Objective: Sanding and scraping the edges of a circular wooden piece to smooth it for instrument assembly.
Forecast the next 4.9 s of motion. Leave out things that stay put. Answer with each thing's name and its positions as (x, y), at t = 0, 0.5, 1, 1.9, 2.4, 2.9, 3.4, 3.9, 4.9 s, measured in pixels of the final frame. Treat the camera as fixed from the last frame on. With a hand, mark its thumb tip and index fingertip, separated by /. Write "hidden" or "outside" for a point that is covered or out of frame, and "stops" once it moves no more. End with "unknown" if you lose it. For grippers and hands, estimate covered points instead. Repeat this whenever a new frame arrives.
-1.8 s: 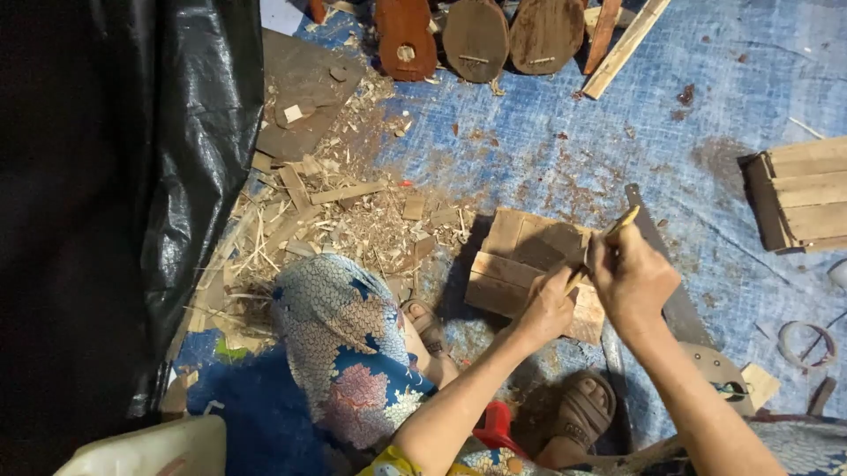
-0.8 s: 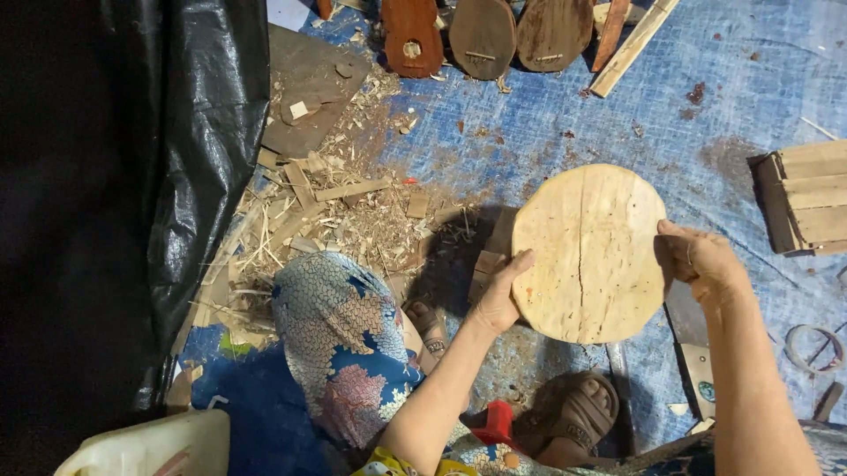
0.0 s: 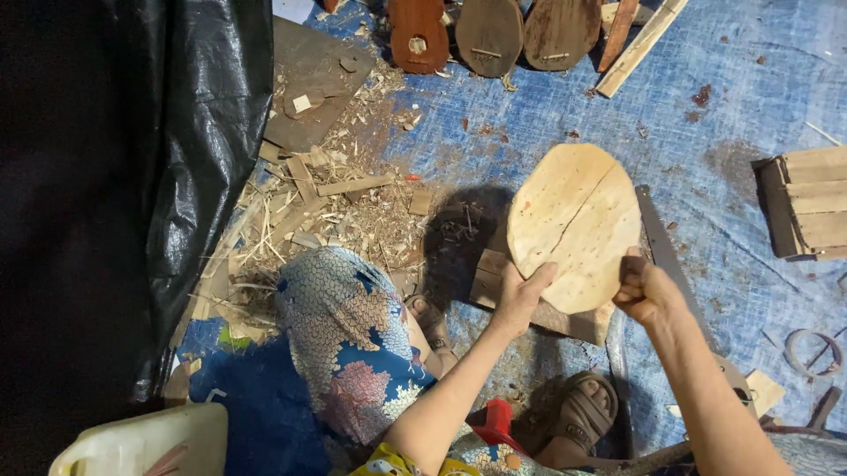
round pale wooden disc: (574, 229) (576, 244) (593, 249) (601, 265) (599, 258) (598, 261) (614, 267) (621, 272) (614, 265)
small folded piece of sandpaper: (633, 272) (642, 257) (591, 251) (632, 237) (622, 236) (623, 238) (638, 250) (638, 251) (671, 246)
left hand: (561, 267)/(551, 250) (565, 268)/(572, 227) (594, 291)/(600, 282) (586, 286)/(618, 244) (578, 289)/(608, 245) (578, 290)/(604, 243) (597, 298)/(625, 249) (599, 299)/(637, 249) (586, 296)/(596, 245)
right hand: (628, 245)/(637, 266) (648, 218)/(639, 232) (599, 224)/(612, 241) (644, 204)/(638, 226) (635, 202)/(628, 208) (645, 200)/(625, 212) (635, 223)/(648, 245) (659, 224)/(651, 244) (684, 205)/(686, 236)

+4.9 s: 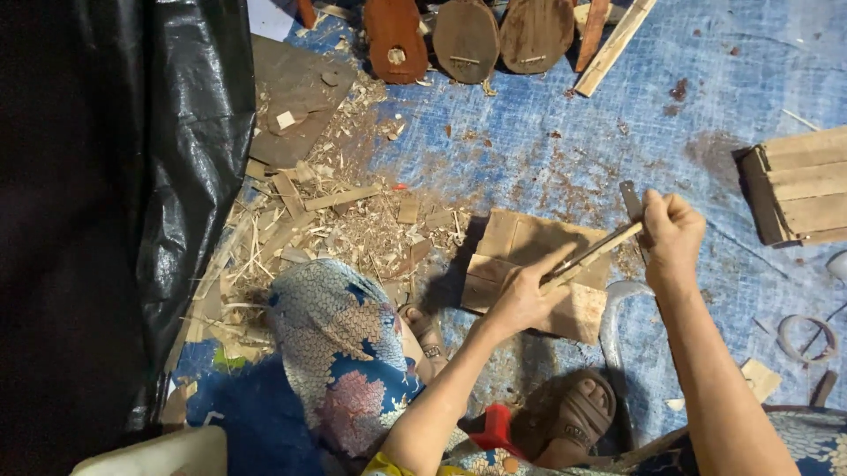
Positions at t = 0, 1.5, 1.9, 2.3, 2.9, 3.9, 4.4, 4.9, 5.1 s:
round pale wooden disc: (590, 258) (550, 219) (565, 255) (576, 261) (581, 290) (589, 281) (585, 285) (592, 282) (594, 285)
small folded piece of sandpaper: (644, 235) (627, 260) (646, 263) (648, 257) (606, 257) (628, 259) (602, 265) (648, 249) (667, 250)
left hand: (566, 290)/(571, 239) (482, 236)/(497, 224) (508, 272)/(512, 244) (529, 290)/(528, 239) (568, 294)/(574, 263) (573, 302)/(587, 276) (573, 303)/(585, 270) (571, 304)/(583, 270) (562, 304)/(570, 267)
right hand: (653, 195)/(657, 225) (626, 227)/(629, 242) (656, 231)/(653, 232) (636, 224)/(633, 216) (619, 203)/(622, 199) (637, 208)/(635, 205) (627, 214)/(617, 215) (642, 216)/(640, 217) (658, 218)/(658, 221)

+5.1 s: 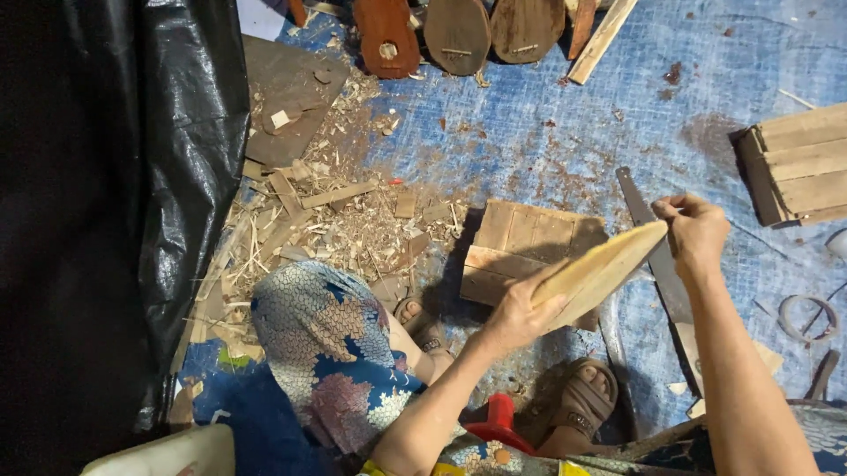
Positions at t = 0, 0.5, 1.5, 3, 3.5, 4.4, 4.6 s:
round pale wooden disc: (596, 275) (560, 251) (571, 248) (573, 261) (580, 260) (574, 253) (561, 235)
small folded piece of sandpaper: (670, 238) (660, 253) (671, 257) (603, 250) (628, 233) (654, 232) (659, 232)
left hand: (563, 295)/(571, 258) (498, 250)/(499, 236) (534, 262)/(534, 237) (550, 282)/(555, 263) (552, 284)/(557, 266) (542, 270)/(546, 266) (537, 262)/(541, 239)
right hand: (660, 206)/(660, 209) (677, 222)/(655, 232) (650, 214)/(645, 204) (605, 197)/(605, 202) (626, 192)/(630, 191) (656, 194)/(655, 204) (647, 184)/(619, 196)

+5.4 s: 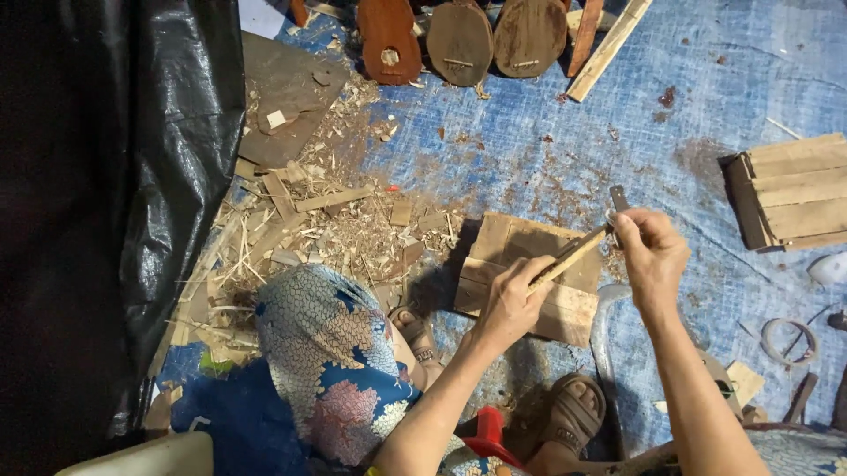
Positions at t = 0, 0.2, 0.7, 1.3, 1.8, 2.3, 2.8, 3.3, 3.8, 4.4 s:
small folded piece of sandpaper: (614, 225) (614, 227) (609, 245) (601, 249) (613, 244) hidden hidden hidden hidden (601, 240)
right hand: (618, 218)/(616, 221) (597, 247)/(610, 216) (621, 241)/(608, 224) (617, 246)/(599, 226) (631, 242)/(612, 218) (622, 245)/(592, 216) (648, 241)/(627, 215) (651, 229)/(637, 207) (634, 231)/(611, 211) (625, 229)/(605, 208)

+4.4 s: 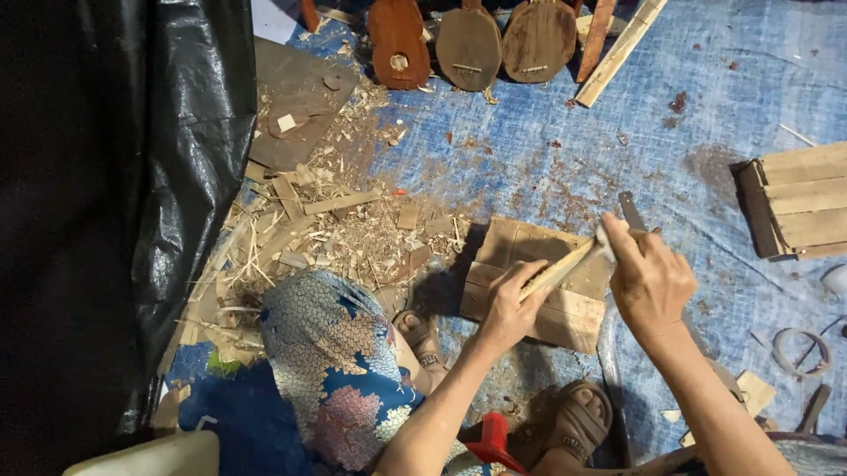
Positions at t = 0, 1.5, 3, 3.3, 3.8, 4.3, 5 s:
round pale wooden disc: (564, 267) (585, 270) (576, 275) (579, 275) (574, 275) (578, 275) (592, 278)
small folded piece of sandpaper: (605, 242) (637, 248) (612, 261) (619, 254) (611, 263) (620, 262) (634, 261)
left hand: (547, 286)/(548, 262) (560, 292)/(567, 272) (558, 296)/(567, 265) (563, 296)/(573, 265) (558, 293)/(571, 262) (556, 297)/(568, 268) (570, 300)/(585, 269)
right hand: (629, 231)/(609, 210) (652, 223)/(634, 221) (613, 238)/(608, 229) (630, 232)/(618, 221) (613, 239)/(608, 230) (624, 254)/(621, 230) (640, 245)/(633, 234)

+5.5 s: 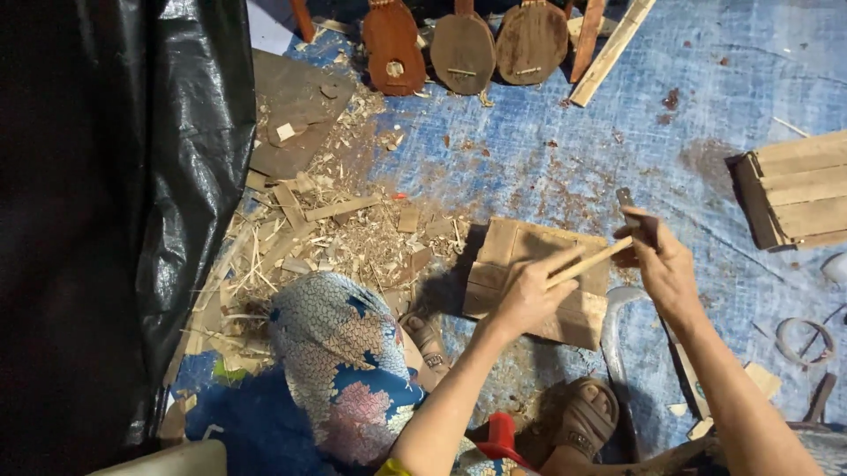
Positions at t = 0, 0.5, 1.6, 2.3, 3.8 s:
round pale wooden disc: (589, 262) (592, 257) (592, 255) (559, 271) (569, 256)
small folded piece of sandpaper: (641, 235) (668, 221) (650, 245) (622, 234) (657, 245)
left hand: (573, 279)/(582, 247) (555, 275)/(565, 247) (565, 272)/(589, 240) (546, 279)/(540, 249) (532, 281)/(537, 251)
right hand: (633, 236)/(624, 209) (671, 223)/(672, 206) (670, 229)/(647, 210) (620, 228)/(604, 206) (665, 257)/(649, 215)

